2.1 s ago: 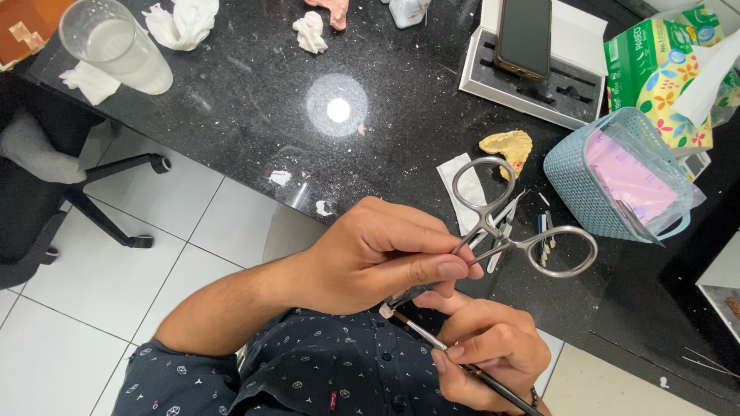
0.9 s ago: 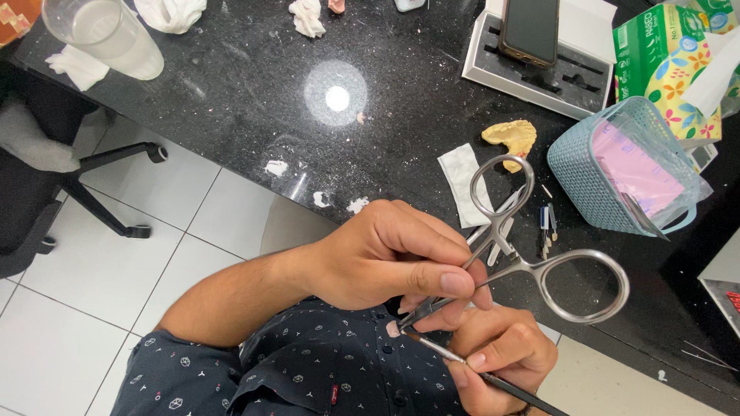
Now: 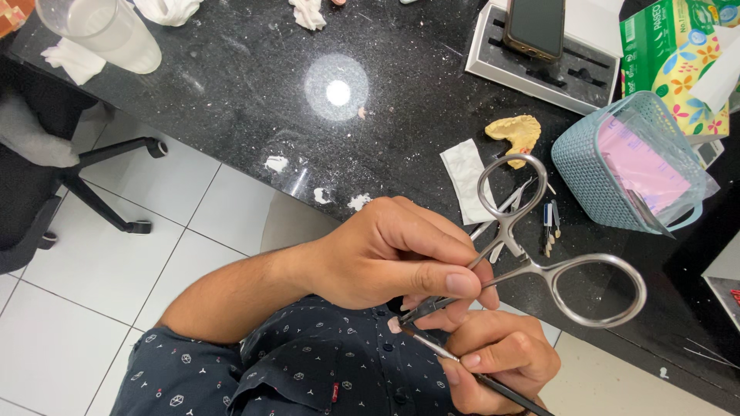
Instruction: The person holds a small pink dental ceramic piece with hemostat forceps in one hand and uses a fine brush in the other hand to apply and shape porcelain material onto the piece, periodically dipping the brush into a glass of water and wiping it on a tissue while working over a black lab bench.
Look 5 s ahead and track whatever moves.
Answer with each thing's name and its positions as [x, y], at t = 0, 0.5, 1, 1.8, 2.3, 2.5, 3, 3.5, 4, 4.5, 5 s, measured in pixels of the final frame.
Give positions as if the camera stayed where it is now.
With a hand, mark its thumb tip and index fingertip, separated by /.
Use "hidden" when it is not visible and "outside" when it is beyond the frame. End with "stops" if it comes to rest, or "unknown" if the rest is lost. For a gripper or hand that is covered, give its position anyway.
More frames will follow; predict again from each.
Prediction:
steel hemostat forceps with small pink dental crown: [497, 266] [499, 268] [501, 272] [513, 285] [516, 288] stops
left hand: [465, 281]/[467, 302] [467, 284]/[464, 303] [464, 286]/[466, 303] [475, 302]/[488, 296] [476, 304]/[489, 299] [476, 304]/[491, 300] [482, 307]/[494, 302] [485, 312]/[497, 306] [487, 312]/[499, 307] [487, 312]/[504, 308] [490, 305]/[499, 305]
right hand: [451, 361]/[470, 354] [453, 362]/[473, 354] [457, 363]/[476, 360] [455, 359]/[479, 353] [452, 358]/[479, 355] [451, 360]/[478, 356] [452, 357]/[480, 356] [449, 361]/[477, 358] [450, 360]/[476, 357] [450, 363]/[479, 357] [461, 366]/[486, 359]

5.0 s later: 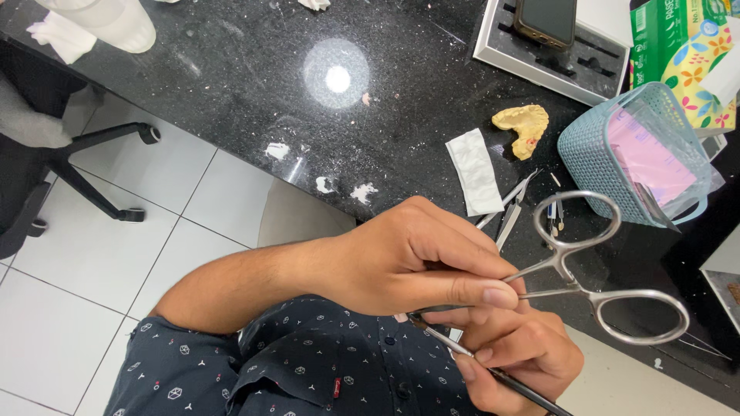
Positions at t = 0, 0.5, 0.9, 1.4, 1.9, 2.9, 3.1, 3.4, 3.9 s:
steel hemostat forceps with small pink dental crown: [530, 284] [504, 239] [494, 229] [501, 238] [504, 240] [506, 242] [506, 242] [506, 244] [494, 241]
fine black-handled brush: [495, 372] [491, 384] [492, 379] [508, 369] [503, 370] [500, 375] [497, 374] [501, 372] [519, 368]
left hand: [499, 299]/[507, 298] [474, 251]/[488, 279] [477, 238]/[489, 269] [490, 255]/[502, 259] [496, 258]/[505, 261] [497, 260]/[508, 264] [497, 260]/[508, 264] [496, 263]/[508, 266] [494, 255]/[494, 263]
right hand: [464, 358]/[490, 351] [461, 367]/[490, 365] [465, 359]/[488, 354] [470, 351]/[483, 346] [463, 348]/[481, 346] [458, 353]/[482, 351] [455, 351]/[481, 352] [465, 350]/[481, 347] [459, 342]/[480, 342]

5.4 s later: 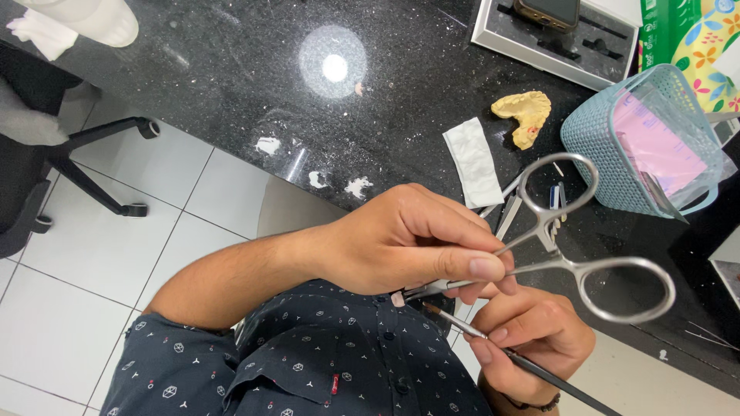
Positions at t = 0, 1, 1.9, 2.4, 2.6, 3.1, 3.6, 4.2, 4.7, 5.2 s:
steel hemostat forceps with small pink dental crown: [515, 258] [438, 172] [529, 240] [618, 290] [592, 271] [577, 262] [588, 267] [389, 159] [429, 185] [438, 192]
fine black-handled brush: [520, 361] [577, 258] [703, 284] outside outside outside outside [478, 169] [459, 294] [452, 332]
folded white tissue: [473, 163] [473, 163] [473, 163] [473, 163] [473, 163] [473, 163] [473, 163] [461, 155] [432, 202] [387, 276]
left hand: [484, 268]/[494, 283] [445, 173]/[454, 177] [482, 239]/[530, 214] [588, 332]/[576, 301] [586, 304]/[556, 291] [575, 281]/[541, 281] [565, 276]/[546, 284] [378, 169]/[384, 176] [408, 197]/[415, 208] [420, 201]/[426, 212]
right hand: [475, 338]/[501, 335] [554, 204]/[540, 192] [578, 250]/[616, 238] [736, 244]/outside [672, 195]/[693, 201] [651, 191]/[661, 183] [658, 174]/[697, 153] [460, 153]/[481, 153] [422, 252]/[434, 242] [401, 301]/[414, 290]

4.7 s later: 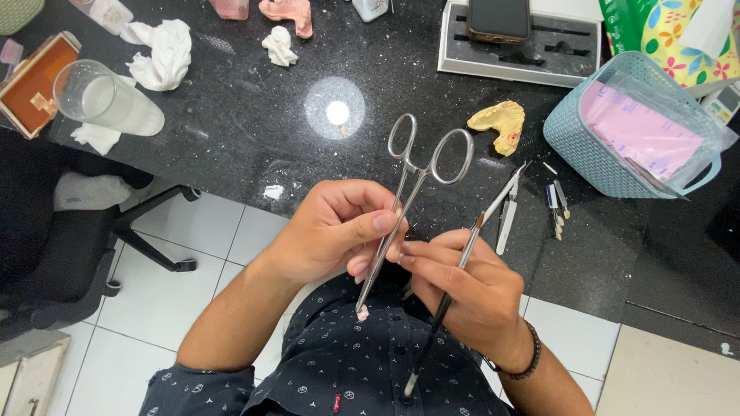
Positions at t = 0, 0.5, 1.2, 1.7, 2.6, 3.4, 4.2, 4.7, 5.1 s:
steel hemostat forceps with small pink dental crown: [404, 202] [413, 207] [420, 208] [420, 207] [410, 225] [187, 233] [156, 205] [300, 183] [413, 224]
fine black-handled brush: [446, 300] [443, 338] [440, 341] [441, 340] [526, 211] [310, 85] [514, 116] [508, 241] [536, 306]
folded white tissue: [416, 220] [374, 292] [372, 292] [372, 291] [477, 165] stops
left hand: [386, 215]/[396, 224] [396, 218]/[406, 227] [403, 221]/[413, 230] [403, 219]/[415, 228] [384, 242]/[400, 254] [199, 253]/[226, 247] [163, 227]/[195, 229] [294, 203]/[310, 200] [394, 242]/[406, 237]
right hand: [410, 264]/[412, 254] [396, 313]/[398, 301] [387, 322]/[392, 313] [388, 325]/[393, 314] [493, 170]/[515, 152] [260, 82]/[257, 82] [479, 93]/[477, 90] [495, 227]/[497, 219] [496, 287]/[499, 280]

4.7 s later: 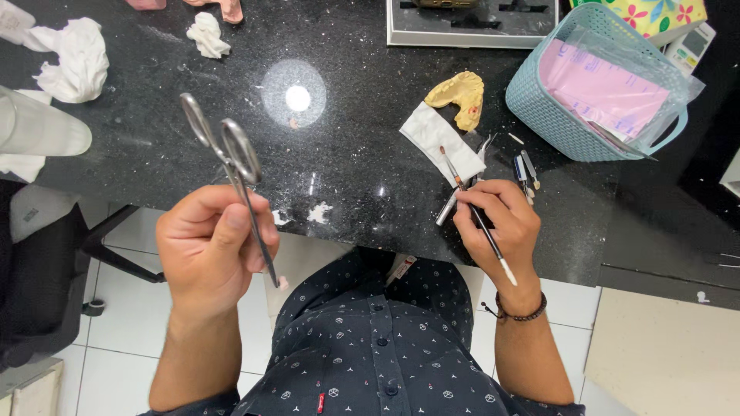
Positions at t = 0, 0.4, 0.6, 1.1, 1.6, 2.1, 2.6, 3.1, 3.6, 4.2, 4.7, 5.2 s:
steel hemostat forceps with small pink dental crown: [240, 185] [370, 214] [369, 215] [351, 204] [415, 243] [431, 259] [449, 274] [450, 273] [454, 272] [452, 273] [449, 269] [449, 267]
fine black-handled brush: [478, 216] [504, 286] [502, 256] [515, 252] [465, 343] [465, 332] [469, 349] [472, 349] [473, 349] [474, 350] [470, 358] [467, 358]
left hand: [236, 208]/[256, 201] [351, 236]/[364, 229] [349, 236]/[362, 229] [334, 218]/[348, 214] [379, 253]/[402, 253] [390, 271]/[407, 269] [402, 286]/[416, 282] [405, 283]/[419, 284] stops
right hand: [463, 202]/[464, 194] [463, 269]/[465, 263] [462, 215]/[471, 209] [483, 221]/[474, 212] [399, 335]/[420, 325] [411, 346]/[420, 328] [402, 349]/[420, 332] [405, 352]/[422, 334] [405, 348]/[423, 334] [408, 350]/[426, 335] [407, 352]/[429, 342] [407, 351]/[426, 342]

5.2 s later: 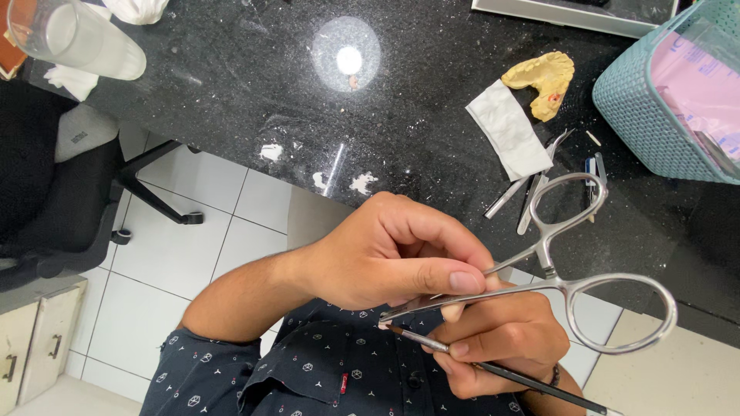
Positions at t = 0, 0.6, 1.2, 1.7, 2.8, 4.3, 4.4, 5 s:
steel hemostat forceps with small pink dental crown: [517, 275] [515, 271] [516, 275] [491, 277] [428, 212] [245, 139] [245, 139] [253, 140]
fine black-handled brush: [506, 373] [505, 373] [502, 374] [498, 368] [533, 174] [458, 75] [457, 73] [473, 72]
left hand: [463, 279]/[478, 281] [462, 272]/[477, 278] [463, 276]/[478, 281] [449, 272]/[477, 276] [423, 203]/[440, 225] [247, 159]/[264, 119] [247, 160]/[264, 119] [258, 162]/[272, 118]
right hand: [439, 351]/[464, 346] [445, 348]/[469, 344] [438, 343]/[464, 341] [451, 346]/[470, 337] [440, 140]/[489, 143] [392, 75]/[406, 76] [390, 76]/[404, 79] [401, 76]/[412, 77]

